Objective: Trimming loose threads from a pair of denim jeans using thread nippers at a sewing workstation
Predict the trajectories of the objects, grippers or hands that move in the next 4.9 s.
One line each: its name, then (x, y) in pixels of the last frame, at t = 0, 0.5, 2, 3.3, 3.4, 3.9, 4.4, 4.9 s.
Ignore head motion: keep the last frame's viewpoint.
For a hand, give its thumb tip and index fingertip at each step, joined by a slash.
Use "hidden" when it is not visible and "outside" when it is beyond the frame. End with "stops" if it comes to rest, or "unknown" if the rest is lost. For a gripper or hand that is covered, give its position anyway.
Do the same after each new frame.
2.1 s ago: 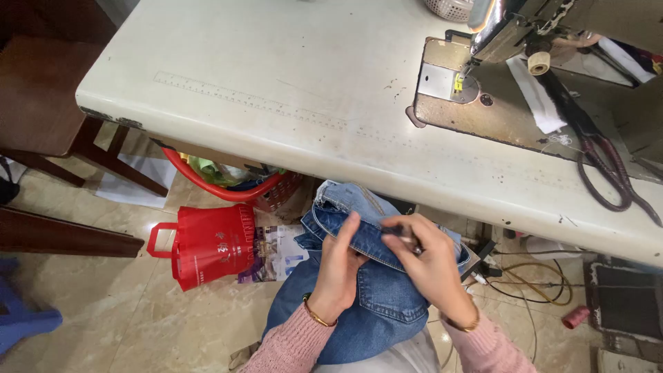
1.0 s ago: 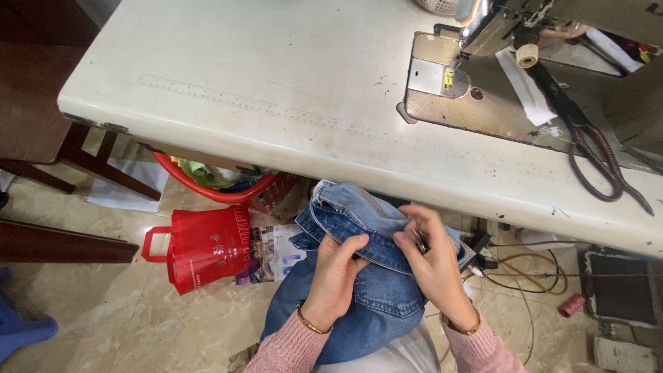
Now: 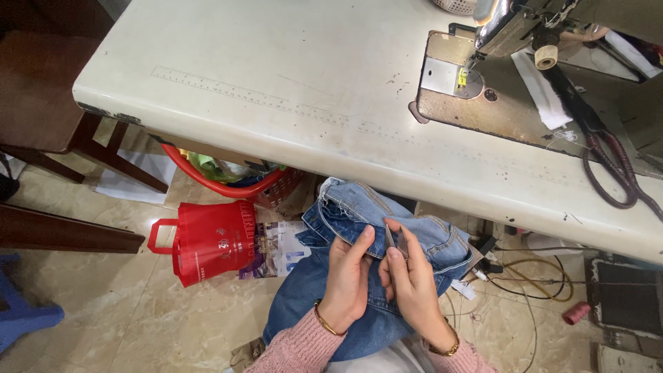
metal thread nippers: (396, 249) (444, 231) (396, 229) (412, 281) (427, 274) (447, 238) (441, 224) (431, 255)
left hand: (370, 229)/(370, 225) (370, 225)/(370, 218) (375, 214)/(377, 209) (373, 216)/(390, 218) (410, 287)/(398, 247) (396, 231)/(397, 232) (388, 221)/(373, 241) (414, 211)/(395, 233)
right hand: (393, 249)/(386, 222) (432, 231)/(416, 213) (392, 238)/(407, 238) (387, 293)/(402, 242) (432, 276)/(419, 244) (431, 233)/(439, 230) (426, 219)/(438, 214) (427, 254)/(419, 227)

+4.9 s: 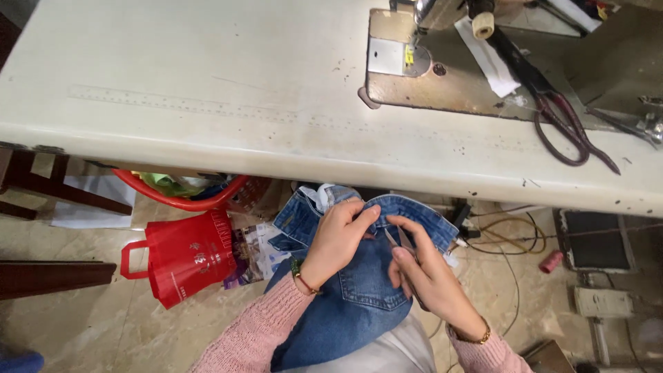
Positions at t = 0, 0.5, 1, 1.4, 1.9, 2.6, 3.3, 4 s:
blue denim jeans: (354, 276) (368, 278) (373, 277) (372, 276) (376, 274) (370, 272) (378, 273) (374, 268)
metal thread nippers: (402, 249) (415, 248) (420, 243) (430, 247) (434, 258) (437, 246) (463, 242) (463, 262)
left hand: (379, 206)/(363, 231) (393, 210)/(372, 232) (403, 211)/(380, 235) (410, 214)/(399, 238) (411, 216)/(419, 226) (422, 225)/(405, 246) (420, 231)/(414, 240) (422, 234)/(420, 228)
right hand: (397, 248)/(387, 221) (407, 246)/(399, 223) (417, 244)/(412, 224) (426, 248)/(418, 224) (431, 242)/(423, 239) (440, 249)/(422, 221) (459, 240)/(447, 224) (470, 244)/(452, 232)

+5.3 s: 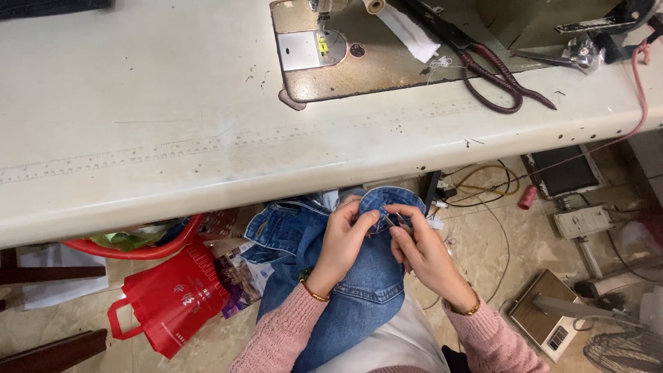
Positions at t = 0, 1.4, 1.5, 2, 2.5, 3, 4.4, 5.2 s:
blue denim jeans: (340, 276) (334, 278) (332, 283) (330, 286) (324, 284) (329, 287) (329, 281) (327, 287)
metal thread nippers: (400, 227) (376, 238) (377, 241) (381, 239) (422, 218) (393, 240) (403, 268) (368, 252)
left hand: (376, 215)/(376, 223) (356, 222)/(351, 225) (358, 224)/(348, 228) (358, 218)/(360, 220) (349, 225)/(348, 249) (358, 223)/(348, 238) (352, 236)/(339, 263) (345, 208)/(343, 220)
right hand: (396, 230)/(387, 211) (376, 240)/(383, 203) (377, 243)/(389, 211) (379, 240)/(381, 201) (399, 222)/(391, 203) (359, 233)/(373, 238) (386, 254)/(390, 249) (345, 242)/(345, 241)

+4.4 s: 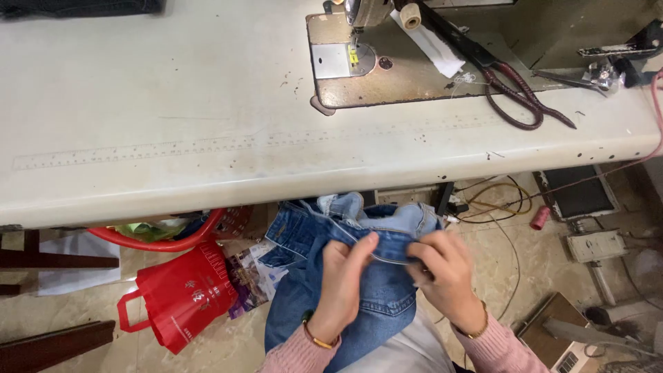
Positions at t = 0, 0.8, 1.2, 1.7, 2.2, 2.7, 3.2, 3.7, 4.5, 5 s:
metal thread nippers: (423, 269) (390, 252) (430, 222) (398, 256) (442, 219) (419, 236) (439, 227) (398, 224) (412, 238) (396, 243)
left hand: (375, 236)/(362, 260) (368, 209)/(365, 221) (388, 234)/(382, 221) (373, 226)/(375, 236) (376, 218)/(372, 236) (389, 211)/(383, 224) (374, 206)/(371, 220) (381, 211)/(375, 220) (365, 211)/(361, 222) (383, 215)/(382, 217)
right hand: (407, 255)/(411, 251) (367, 241)/(368, 239) (422, 227)/(426, 211) (396, 256)/(386, 232) (431, 225)/(424, 207) (393, 225)/(395, 229) (422, 227)/(422, 201) (391, 236)/(398, 222) (403, 245)/(407, 224) (383, 242)/(386, 238)

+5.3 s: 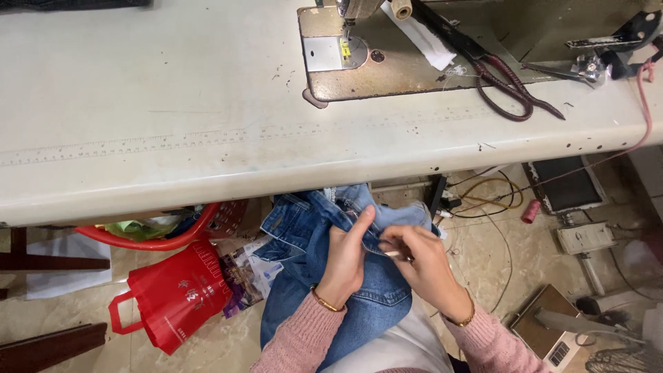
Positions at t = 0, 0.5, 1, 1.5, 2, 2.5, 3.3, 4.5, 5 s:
metal thread nippers: (397, 251) (440, 261) (433, 212) (407, 252) (403, 258) (436, 233) (403, 247) (410, 258) (403, 243)
left hand: (375, 204)/(371, 207) (377, 229)/(400, 218) (367, 206)/(371, 194) (367, 219)/(357, 203) (372, 226)/(364, 209) (374, 227)/(365, 214) (372, 220)/(364, 210) (376, 224)/(365, 215) (375, 221)/(363, 221)
right hand: (382, 247)/(381, 236) (422, 247)/(415, 243) (424, 214)/(423, 185) (401, 239)/(387, 210) (395, 249)/(387, 212) (440, 226)/(441, 197) (400, 250)/(389, 219) (404, 253)/(394, 220) (399, 240)/(395, 206)

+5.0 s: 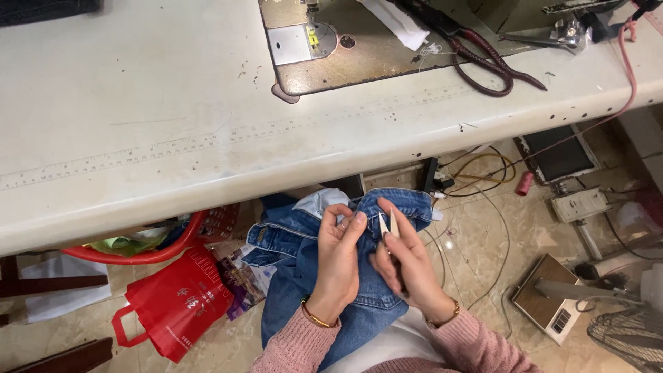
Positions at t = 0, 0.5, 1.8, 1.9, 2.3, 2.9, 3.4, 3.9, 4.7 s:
blue denim jeans: (338, 280) (338, 280) (397, 224) (390, 224) (369, 240) (352, 246) (355, 249) (357, 253) (362, 248)
metal thread nippers: (391, 236) (394, 233) (444, 212) (433, 203) (416, 210) (411, 213) (442, 209) (433, 212) (438, 214)
left hand: (361, 216)/(349, 217) (369, 217)/(359, 207) (400, 205)/(397, 199) (398, 200)/(400, 194) (396, 189)/(401, 183) (388, 189)/(394, 187) (382, 192)/(392, 189) (395, 212)/(401, 200) (408, 211)/(405, 201)
right hand: (386, 234)/(380, 198) (391, 233)/(381, 198) (440, 214)/(436, 187) (433, 210)/(430, 183) (418, 203)/(403, 175) (411, 205)/(397, 175) (412, 210)/(415, 190) (410, 209)/(413, 207) (397, 216)/(409, 196)

